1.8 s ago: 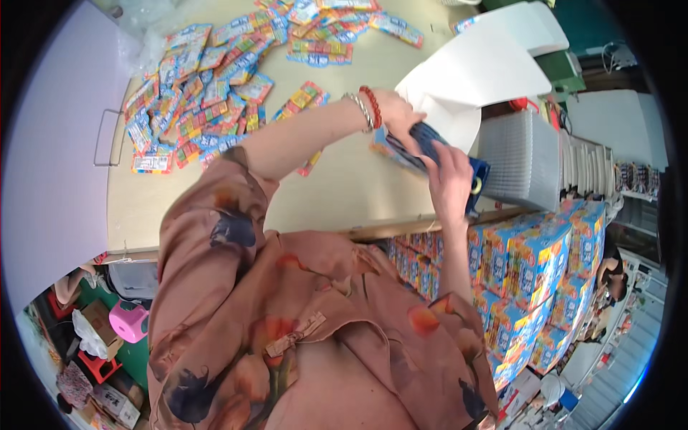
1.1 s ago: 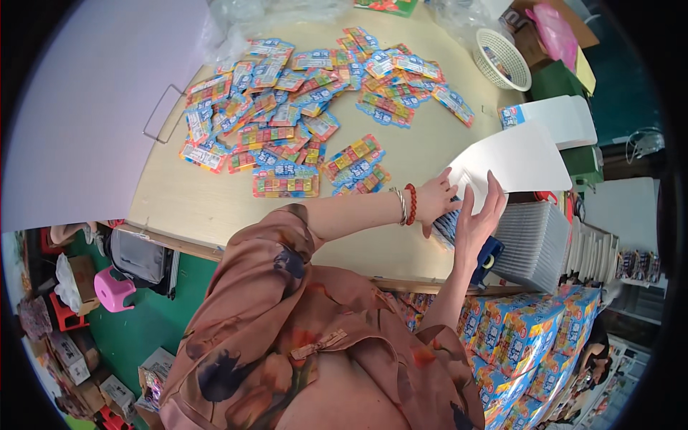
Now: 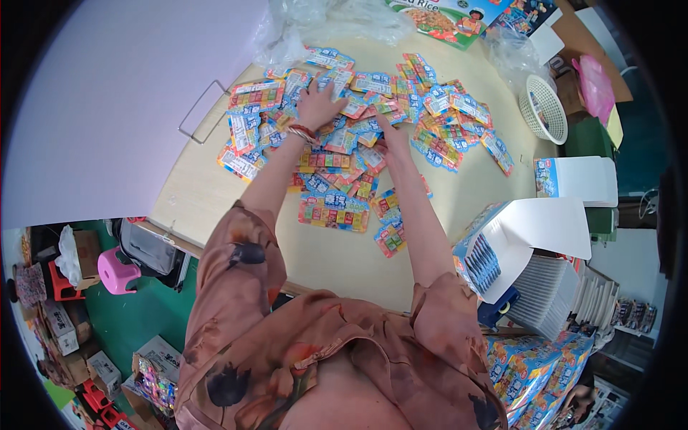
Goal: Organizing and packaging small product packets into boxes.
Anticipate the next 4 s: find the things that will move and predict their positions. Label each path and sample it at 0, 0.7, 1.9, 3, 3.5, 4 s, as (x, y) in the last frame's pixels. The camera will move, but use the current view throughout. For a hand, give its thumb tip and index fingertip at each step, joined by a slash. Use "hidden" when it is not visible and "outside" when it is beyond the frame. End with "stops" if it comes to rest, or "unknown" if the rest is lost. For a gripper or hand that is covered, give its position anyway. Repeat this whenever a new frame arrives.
stack of candy packets: hidden hidden hidden (341, 157) (358, 163) (343, 159)
colorful candy packet: hidden hidden (395, 164) (388, 188) (403, 190) (393, 148)
left hand: (345, 102)/(330, 85) (359, 201)/(344, 153) (286, 167)/(285, 158) (335, 182)/(316, 155) (351, 187)/(335, 158) (350, 179)/(333, 157)
right hand: (375, 116)/(377, 120) (394, 181)/(406, 171) (414, 175)/(417, 171) (413, 194)/(412, 188) (418, 192)/(419, 199) (406, 145)/(420, 144)

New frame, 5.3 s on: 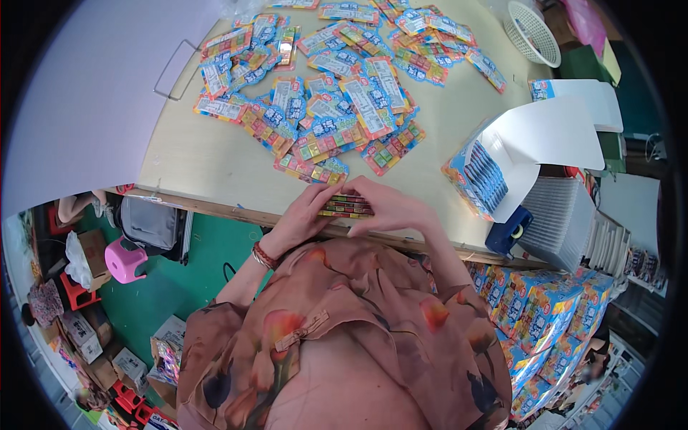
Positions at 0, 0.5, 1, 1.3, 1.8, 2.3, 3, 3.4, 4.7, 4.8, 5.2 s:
stack of candy packets: (344, 204) (325, 165) (326, 168) (335, 176) (338, 175) (334, 187) (337, 190) (322, 189) stops
colorful candy packet: (369, 105) (361, 104) (348, 105) hidden hidden hidden hidden hidden hidden hidden hidden
colorful candy packet: hidden hidden hidden hidden hidden (370, 84) (371, 85) (389, 97) hidden hidden hidden
left hand: (332, 223)/(339, 185) (308, 178)/(305, 154) (306, 180)/(306, 156) (316, 185)/(322, 163) (319, 187)/(322, 160) (323, 197)/(306, 153) (327, 206)/(317, 175) (312, 208)/(302, 172) (314, 211)/(305, 172) (314, 210)/(304, 170) (317, 211)/(299, 153)
right hand: (355, 224)/(344, 194) (383, 137)/(373, 109) (372, 118)/(351, 112) (389, 62)/(392, 56) (384, 75)/(397, 66) (359, 175)/(342, 165) (363, 98)/(395, 78) (395, 91)/(406, 85) (384, 122)/(387, 100) (386, 121)/(385, 102) (334, 157)/(334, 160)

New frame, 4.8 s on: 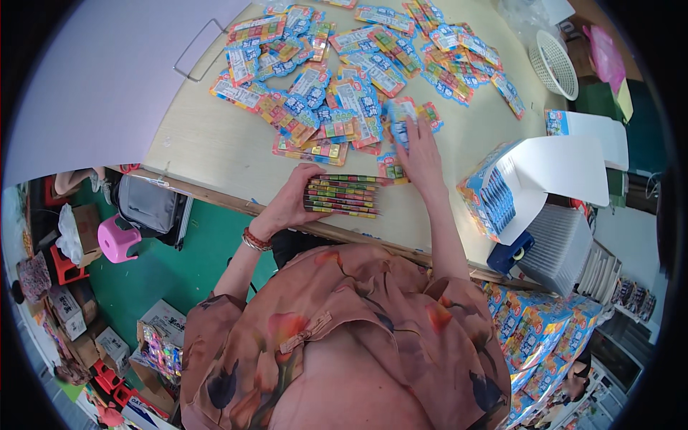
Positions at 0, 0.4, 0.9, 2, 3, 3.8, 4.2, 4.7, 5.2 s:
stack of candy packets: (342, 195) (340, 193) (314, 186) (313, 187) (345, 189) stops
left hand: (329, 213)/(324, 172) (333, 215)/(322, 154) (305, 208)/(289, 162) (306, 215)/(280, 149) (338, 218)/(299, 146) (331, 220)/(309, 151) stops
right hand: (409, 132)/(411, 114) (356, 162)/(354, 165) (335, 126)/(332, 121) (335, 155)/(322, 147) (400, 192)/(387, 155) (395, 193)/(388, 158) (388, 197)/(386, 159) unknown

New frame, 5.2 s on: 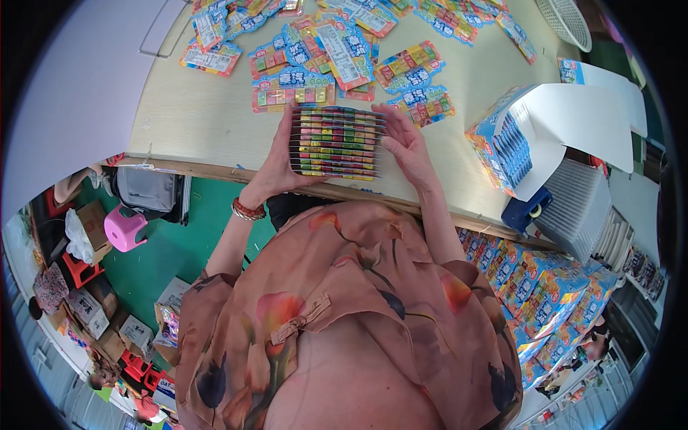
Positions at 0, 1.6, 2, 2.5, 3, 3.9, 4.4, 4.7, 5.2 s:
blue printed cardboard candy box: (514, 144) (514, 144) (514, 144) (514, 144) (514, 144) (514, 144) (520, 141) (502, 139) (429, 91)
stack of candy packets: (512, 149) (512, 149) (512, 149) (512, 149) (512, 149) (512, 149) (517, 153) (495, 156) (412, 106)
stack of candy packets: (337, 143) (336, 148) (335, 151) (429, 155) (541, 132) (530, 132) (533, 122) (516, 121) (449, 75)
left hand: (329, 178)/(290, 101) (327, 178)/(292, 106) (319, 187)/(294, 109) (386, 150)/(433, 124) (516, 125)/(552, 115) (521, 133)/(534, 114) (509, 109)/(510, 74) (465, 110)/(462, 107) (373, 54)/(371, 45)
right hand: (380, 140)/(380, 107) (381, 146)/(388, 119) (366, 179)/(373, 123) (437, 185)/(478, 140) (527, 148)/(566, 138) (520, 144)/(554, 123) (541, 145)/(569, 154) (525, 164)/(546, 151) (453, 124)/(467, 103)

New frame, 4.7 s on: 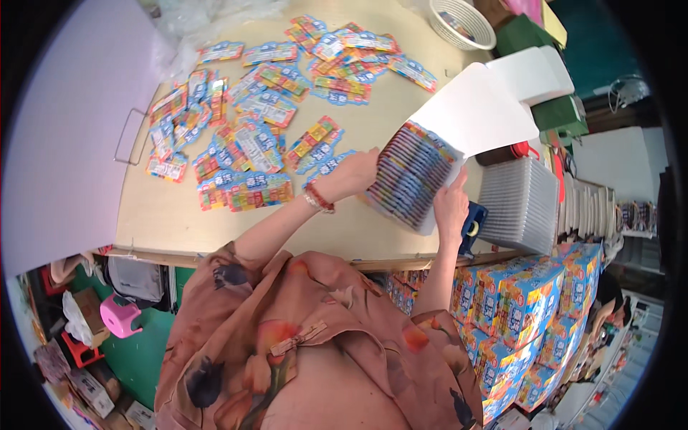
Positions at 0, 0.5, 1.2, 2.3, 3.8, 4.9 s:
blue printed cardboard candy box: (414, 176) (327, 162) (332, 166) (331, 170) (332, 168) (321, 163)
stack of candy packets: (403, 196) (310, 180) (315, 185) (311, 185) (311, 185) (299, 175)
stack of candy packets: (424, 154) (341, 141) (349, 149) (348, 150) (350, 148) (339, 144)
left hand: (371, 164)/(371, 163) (275, 146)/(275, 137) (291, 178)/(296, 147) (314, 135)/(310, 138) (328, 115)/(331, 122) (330, 208)/(327, 180)
right hand: (447, 188)/(465, 167) (357, 182)/(367, 158) (335, 119)/(333, 116) (332, 125)/(325, 115) (341, 106)/(343, 102) (373, 191)/(374, 183)

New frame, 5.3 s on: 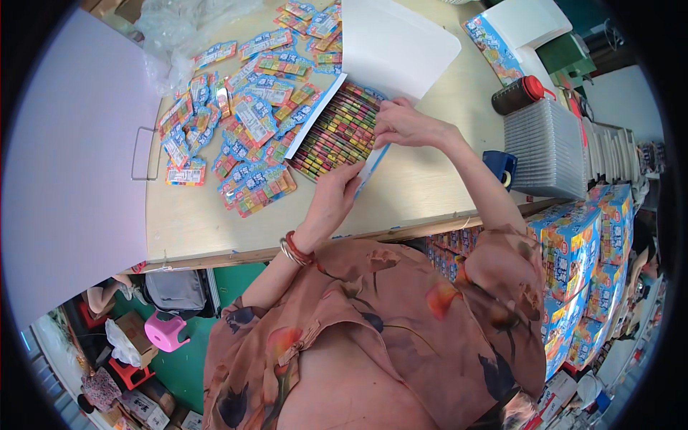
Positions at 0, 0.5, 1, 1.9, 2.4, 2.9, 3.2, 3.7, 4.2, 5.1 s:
blue printed cardboard candy box: (340, 134) (346, 133) (370, 123) (372, 126) (372, 126) (371, 128) (370, 127) (370, 127) (372, 127) (375, 128)
stack of candy packets: (327, 154) (330, 153) (370, 152) hidden hidden hidden hidden hidden hidden hidden
stack of candy packets: (353, 112) (358, 112) (370, 100) hidden hidden hidden hidden hidden hidden hidden
left hand: (358, 179)/(364, 158) (351, 196)/(359, 167) (337, 96)/(326, 70) (344, 177)/(343, 128) (339, 172)/(338, 149) (354, 181)/(369, 156) (357, 184)/(378, 167) (353, 177)/(375, 166) (355, 176)/(375, 166) (369, 181)/(386, 165)
right hand: (382, 151)/(385, 142) (370, 149)/(412, 126) (398, 80)/(396, 76) (401, 175)/(407, 128) (408, 176)/(403, 145) (402, 183)/(397, 165) (394, 184)/(395, 167) (464, 179)/(473, 170) (510, 195)/(506, 200) (410, 185)/(406, 191)

